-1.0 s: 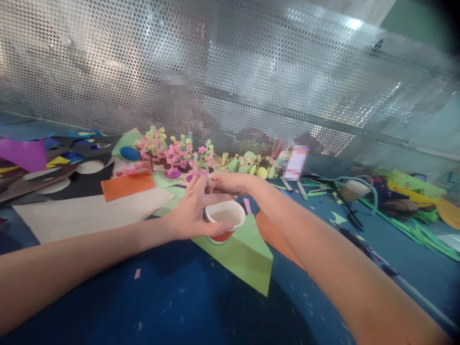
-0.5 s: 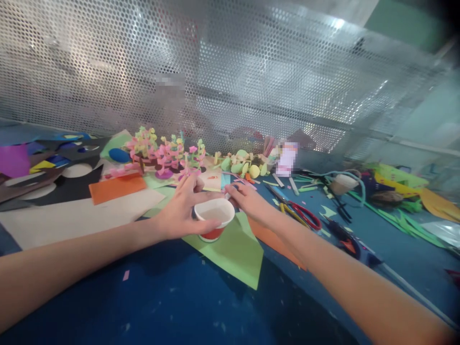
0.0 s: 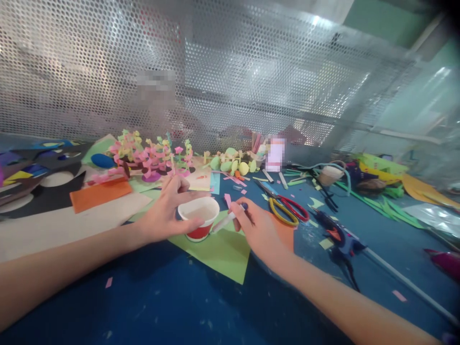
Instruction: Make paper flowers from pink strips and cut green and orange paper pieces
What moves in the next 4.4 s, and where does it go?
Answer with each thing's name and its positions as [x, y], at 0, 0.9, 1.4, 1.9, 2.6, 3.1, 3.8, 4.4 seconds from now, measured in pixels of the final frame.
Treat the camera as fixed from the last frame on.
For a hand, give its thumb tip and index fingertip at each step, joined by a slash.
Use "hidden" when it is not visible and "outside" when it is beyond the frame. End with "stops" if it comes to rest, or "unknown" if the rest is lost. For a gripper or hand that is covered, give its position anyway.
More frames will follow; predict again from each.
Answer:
red and white paper cup: [198, 218] [234, 223] [231, 226] stops
white marker pen: [229, 218] [280, 187] [288, 183] [232, 291] [208, 269] [214, 273] [271, 274] [266, 232]
left hand: [204, 219]/[211, 196] [246, 231]/[246, 199] [245, 240]/[241, 211] [245, 239]/[249, 213] stops
right hand: [233, 205]/[235, 219] [273, 183]/[266, 183] [288, 174]/[276, 178] [251, 330]/[236, 318] [200, 275]/[201, 266] [207, 285]/[206, 275] [252, 267]/[239, 268] [261, 223]/[254, 237]

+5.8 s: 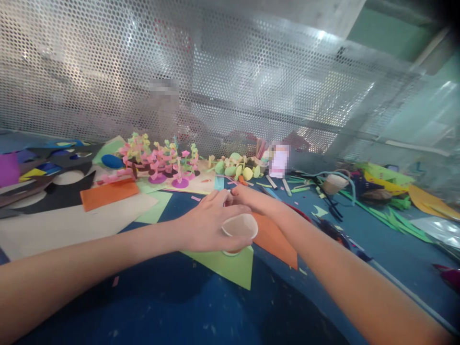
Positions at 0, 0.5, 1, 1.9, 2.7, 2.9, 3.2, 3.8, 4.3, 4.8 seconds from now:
white marker pen: hidden hidden hidden hidden hidden hidden hidden [227, 194] [256, 203] [271, 231]
right hand: [229, 205]/[233, 208] [224, 206]/[225, 211] [212, 205]/[211, 204] unknown

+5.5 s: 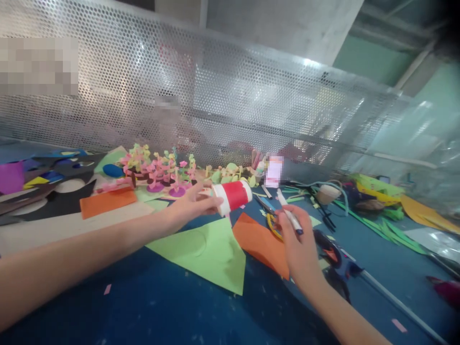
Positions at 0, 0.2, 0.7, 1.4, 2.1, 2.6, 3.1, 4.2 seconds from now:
red and white paper cup: [232, 196] [252, 214] [295, 198] [280, 195] [231, 188] stops
white marker pen: [289, 213] [276, 212] [307, 187] [296, 185] [267, 193] [247, 198] stops
light green paper sheet: [207, 251] [207, 251] [207, 251] [200, 247] [189, 225] [180, 207] [190, 199] [178, 195]
red and yellow scissors: [272, 219] [272, 219] [272, 219] [272, 219] [272, 219] [271, 218] [291, 204] [220, 224]
left hand: [222, 197]/[219, 187] [237, 230]/[234, 206] [210, 224]/[207, 215] [199, 227]/[199, 225] unknown
right hand: [280, 215]/[282, 210] [266, 223]/[272, 210] [292, 201]/[301, 190] [285, 194]/[293, 185] [249, 184]/[250, 185] [275, 220]/[279, 220] [281, 195]/[281, 207] [232, 219]/[235, 242]

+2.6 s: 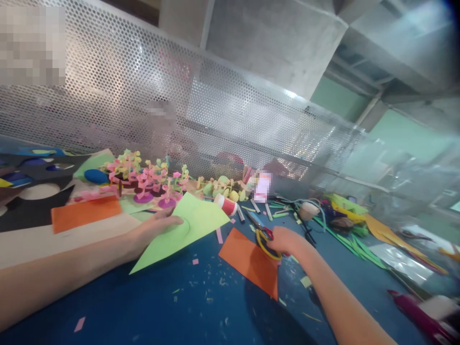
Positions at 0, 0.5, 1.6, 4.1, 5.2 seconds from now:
light green paper sheet: [183, 228] [193, 220] [186, 219] [175, 219] [170, 218]
red and yellow scissors: [264, 237] [293, 227] [224, 255] hidden [210, 265]
left hand: [186, 221]/[190, 212] [193, 219]/[192, 206] [192, 209]/[197, 206] [175, 182]/[200, 202] [188, 226]/[191, 214]
right hand: [265, 237]/[268, 236] [271, 213]/[270, 224] [229, 239]/[229, 262] unknown

